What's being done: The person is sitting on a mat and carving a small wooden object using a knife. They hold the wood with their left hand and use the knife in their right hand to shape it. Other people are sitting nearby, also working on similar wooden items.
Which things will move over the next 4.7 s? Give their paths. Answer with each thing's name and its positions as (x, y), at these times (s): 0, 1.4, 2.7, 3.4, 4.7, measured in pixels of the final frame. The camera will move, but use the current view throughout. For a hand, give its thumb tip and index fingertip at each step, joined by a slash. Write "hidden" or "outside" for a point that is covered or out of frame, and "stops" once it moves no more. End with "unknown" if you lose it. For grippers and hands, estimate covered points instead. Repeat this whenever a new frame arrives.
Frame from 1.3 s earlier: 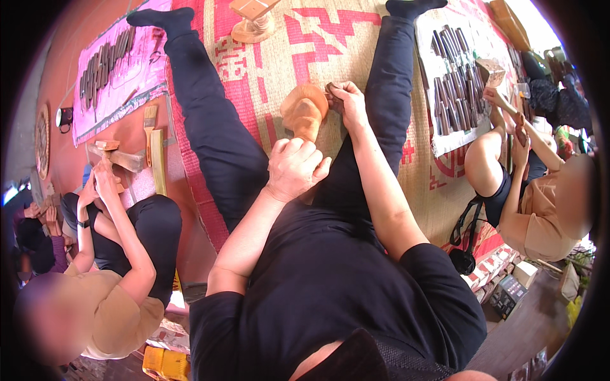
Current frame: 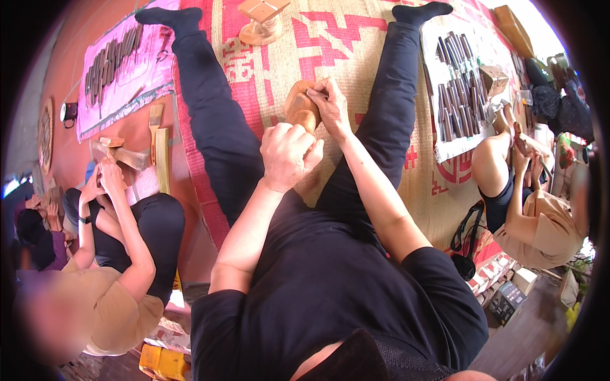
carved wooden piece with round base: (302, 116) (289, 102) (295, 101) (298, 104) (294, 101)
left hand: (318, 140)/(311, 144) (326, 118)/(315, 123) (320, 121)/(311, 118) (321, 126)/(311, 129) (314, 118)/(306, 124)
right hand: (308, 90)/(316, 90) (312, 72)/(320, 75) (312, 74)/(318, 76) (309, 67)/(317, 68) (307, 69)/(313, 70)

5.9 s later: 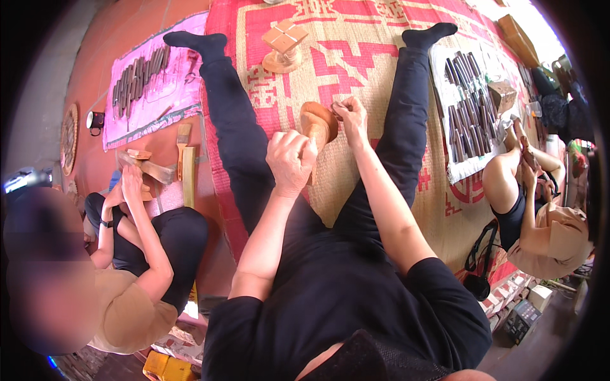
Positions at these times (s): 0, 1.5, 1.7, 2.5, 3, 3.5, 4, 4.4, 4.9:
small dark piece of sandpaper: (336, 111) (327, 103) hidden hidden hidden hidden (355, 121) (330, 112) (333, 116)
left hand: (313, 141)/(308, 147) (316, 144)/(311, 150) (323, 143)/(318, 148) (328, 138)/(320, 142) (324, 136)/(316, 141) (323, 142)/(319, 144) (314, 140)/(309, 146) (322, 143)/(317, 149) (314, 141)/(309, 148)
right hand: (332, 104)/(337, 108) (322, 103)/(329, 102) (327, 111)/(331, 109) (333, 108)/(339, 108) (324, 102)/(325, 99) (313, 104)/(319, 98) (348, 119)/(352, 113) (326, 114)/(329, 107) (329, 118)/(332, 112)

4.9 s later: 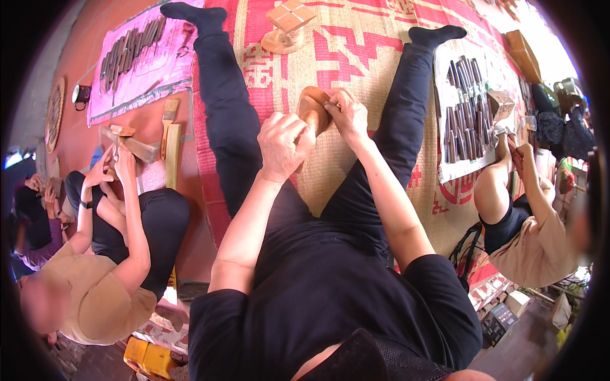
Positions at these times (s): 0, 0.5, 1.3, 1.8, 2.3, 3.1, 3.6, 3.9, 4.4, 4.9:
small dark piece of sandpaper: (330, 102) (335, 108) (345, 96) (337, 92) (338, 87) (336, 88) (332, 91) (325, 92) hidden hidden
left hand: (310, 126)/(304, 132) (307, 124)/(302, 130) (324, 130)/(320, 128) (336, 145)/(327, 149) (342, 152)/(332, 154) (337, 146)/(328, 149) (322, 138)/(316, 142) (313, 131)/(308, 137) (309, 130)/(304, 138) (318, 123)/(310, 131)
right hand: (325, 103)/(329, 97) (328, 106)/(333, 101) (338, 99)/(342, 96) (335, 83)/(338, 86) (331, 89)/(335, 89) (330, 82)/(334, 84) (329, 80)/(333, 84) (317, 90)/(322, 89) (314, 87)/(320, 86) (323, 82)/(328, 84)

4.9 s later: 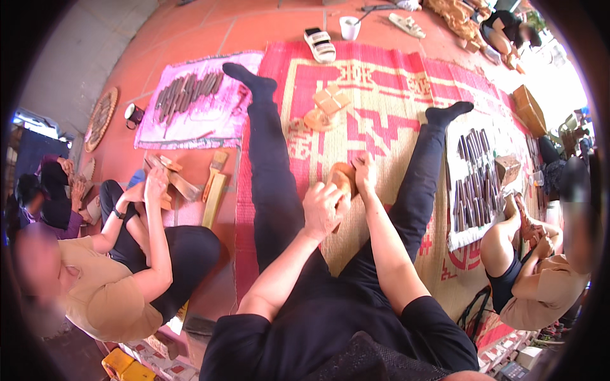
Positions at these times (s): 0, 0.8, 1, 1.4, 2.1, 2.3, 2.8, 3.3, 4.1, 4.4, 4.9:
small dark piece of sandpaper: hidden (352, 172) (352, 172) (350, 173) (353, 169) (355, 168) (358, 167) (356, 166) (352, 162) (357, 187) (353, 192)
left hand: (346, 195)/(339, 200) (339, 191)/(332, 196) (337, 190)/(332, 196) (328, 185)/(325, 193) (332, 185)/(327, 193) (339, 187)/(332, 194) (335, 181)/(329, 190) (327, 181)/(324, 192) (332, 185)/(327, 194) (313, 184)/(314, 195) (306, 180)/(310, 192)
right hand: (351, 160)/(356, 162) (346, 171)/(353, 170) (349, 164)/(354, 166) (344, 169)/(349, 171) (348, 166)/(352, 169) (351, 165)/(356, 167) (355, 164)/(357, 167) (354, 162)/(356, 165) (349, 160)/(353, 161) (358, 178)/(361, 181) (354, 185)/(356, 187)

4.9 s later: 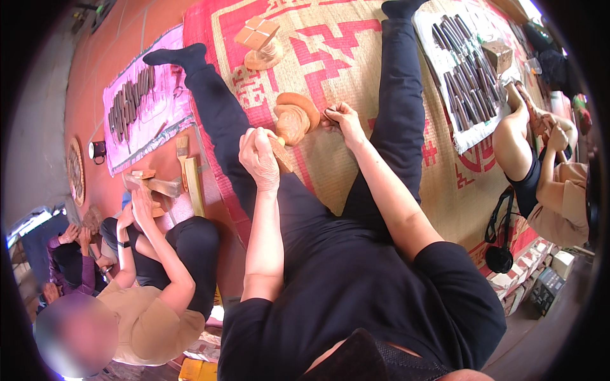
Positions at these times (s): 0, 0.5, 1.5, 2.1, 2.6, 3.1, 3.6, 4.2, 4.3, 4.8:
carved wooden piece with round base: (292, 125) (297, 126) (307, 126) (315, 127) (317, 120) (314, 122) (314, 125) (318, 122) stops
small dark piece of sandpaper: (329, 118) (331, 116) (322, 104) hidden hidden hidden hidden hidden hidden hidden
left hand: (261, 130)/(272, 139) (247, 126)/(268, 136) (309, 131)/(303, 133) (317, 135)/(310, 137) (321, 127)/(311, 130) (322, 126)/(312, 130) (323, 125)/(313, 129) (329, 125)/(319, 130) (328, 128)/(318, 132) (324, 126)/(315, 130)
right hand: (327, 109)/(331, 111) (327, 108)/(330, 110) (316, 103)/(319, 102) (307, 95)/(313, 94) (314, 89)/(319, 89) (316, 89)/(321, 88) (305, 96)/(310, 93) (308, 93)/(314, 90) (314, 89)/(320, 87) (318, 92)/(321, 91)

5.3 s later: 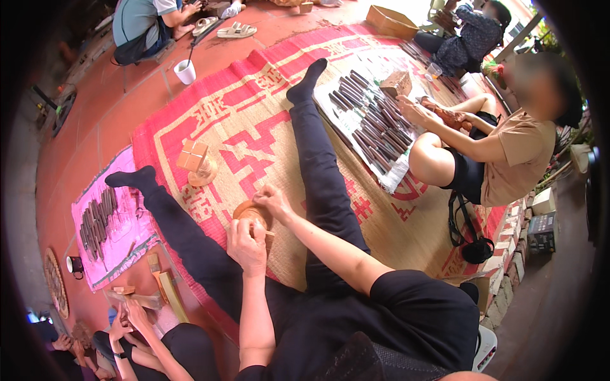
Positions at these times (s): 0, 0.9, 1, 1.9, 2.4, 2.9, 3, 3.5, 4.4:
left hand: (257, 220)/(252, 225) (247, 218)/(244, 224) (245, 218)/(241, 224) (249, 219)/(245, 225) (257, 219)/(250, 224) (254, 219)/(249, 224) (250, 218)/(245, 223) stops

